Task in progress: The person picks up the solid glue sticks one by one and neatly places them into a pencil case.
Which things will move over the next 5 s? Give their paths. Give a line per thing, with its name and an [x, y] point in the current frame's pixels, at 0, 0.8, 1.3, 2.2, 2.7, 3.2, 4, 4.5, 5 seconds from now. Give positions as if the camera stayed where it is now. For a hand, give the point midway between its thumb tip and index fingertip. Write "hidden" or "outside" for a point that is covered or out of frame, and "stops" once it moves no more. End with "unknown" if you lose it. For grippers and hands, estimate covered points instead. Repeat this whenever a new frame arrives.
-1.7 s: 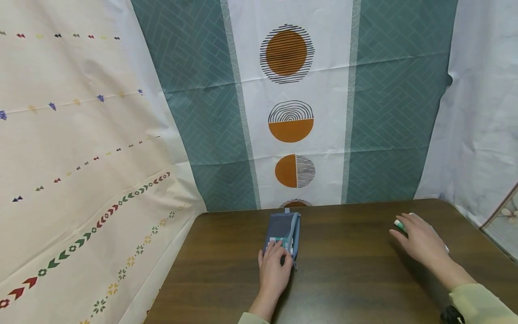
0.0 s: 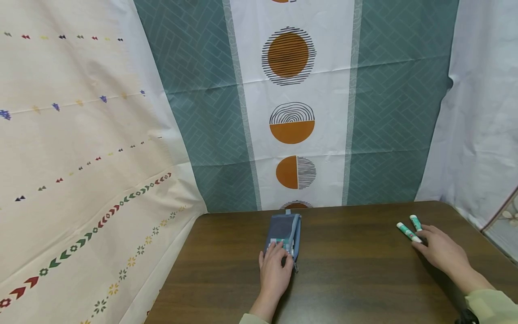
green and white glue stick: [409, 232] [408, 233] [407, 233] [403, 229] [389, 224] [364, 221] [333, 226] [316, 229] [304, 232]
right hand: [414, 240] [416, 244] [416, 244] [414, 236] [398, 230] [373, 228] [339, 230] [323, 233] [310, 234]

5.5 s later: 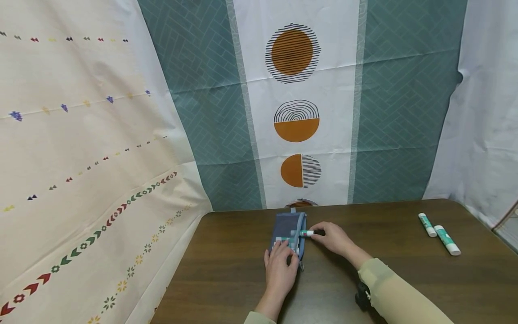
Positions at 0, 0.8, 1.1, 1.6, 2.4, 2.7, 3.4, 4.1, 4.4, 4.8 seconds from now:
green and white glue stick: [302, 233] [295, 234] [292, 235] [291, 235] [287, 235] stops
right hand: [309, 235] [301, 235] [300, 236] [301, 236] [298, 236] [299, 236] [315, 232] [339, 228] [352, 226] [369, 226]

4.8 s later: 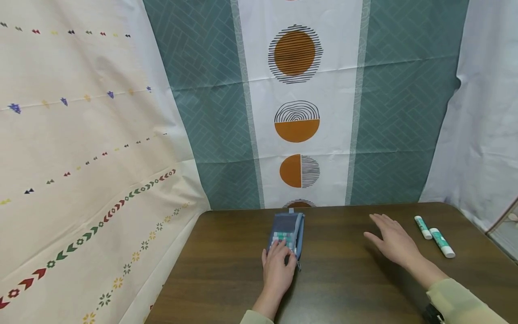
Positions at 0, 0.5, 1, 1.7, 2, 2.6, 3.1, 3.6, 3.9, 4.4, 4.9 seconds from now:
green and white glue stick: [423, 228] [423, 228] [423, 228] [423, 228] [423, 228] [419, 226] [415, 225] [413, 224] [411, 222] [407, 223] [406, 224]
right hand: [366, 227] [387, 227] [406, 229] [423, 233] [426, 235] [423, 235] [420, 234] stops

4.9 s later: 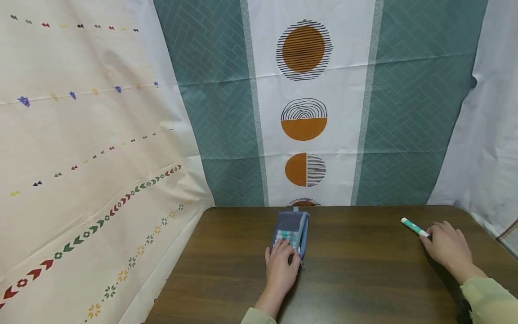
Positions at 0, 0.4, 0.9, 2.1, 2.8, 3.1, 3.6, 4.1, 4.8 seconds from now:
green and white glue stick: [414, 227] [408, 223] [390, 217] [338, 217] [320, 223] [315, 226] [306, 228] [299, 228] [296, 229]
right hand: [426, 236] [418, 232] [398, 225] [345, 223] [328, 229] [322, 231] [312, 231] [305, 231] [306, 232]

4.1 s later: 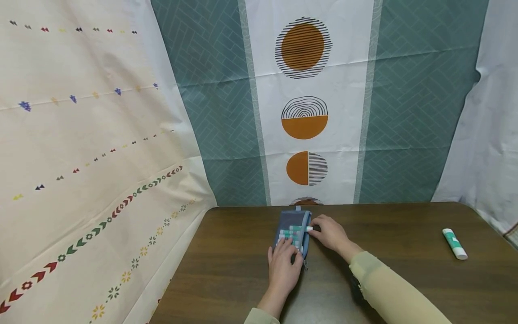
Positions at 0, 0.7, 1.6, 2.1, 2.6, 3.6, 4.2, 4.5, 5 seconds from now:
green and white glue stick: [301, 228] [298, 228] [292, 228] stops
right hand: [307, 230] [308, 231] [303, 229] [304, 230] [310, 228] [353, 227] [391, 234] [407, 235] [432, 237]

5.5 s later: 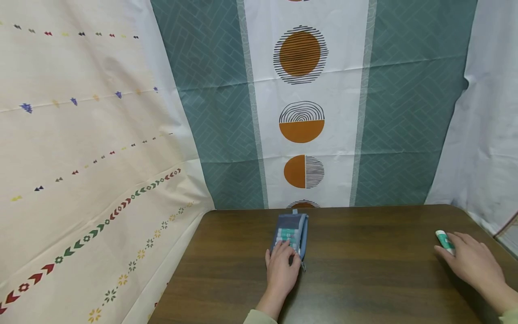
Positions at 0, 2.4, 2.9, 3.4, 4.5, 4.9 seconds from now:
green and white glue stick: [446, 243] [442, 241] [440, 240] [437, 238] [401, 232] [388, 233]
right hand: [442, 241] [458, 257] unknown

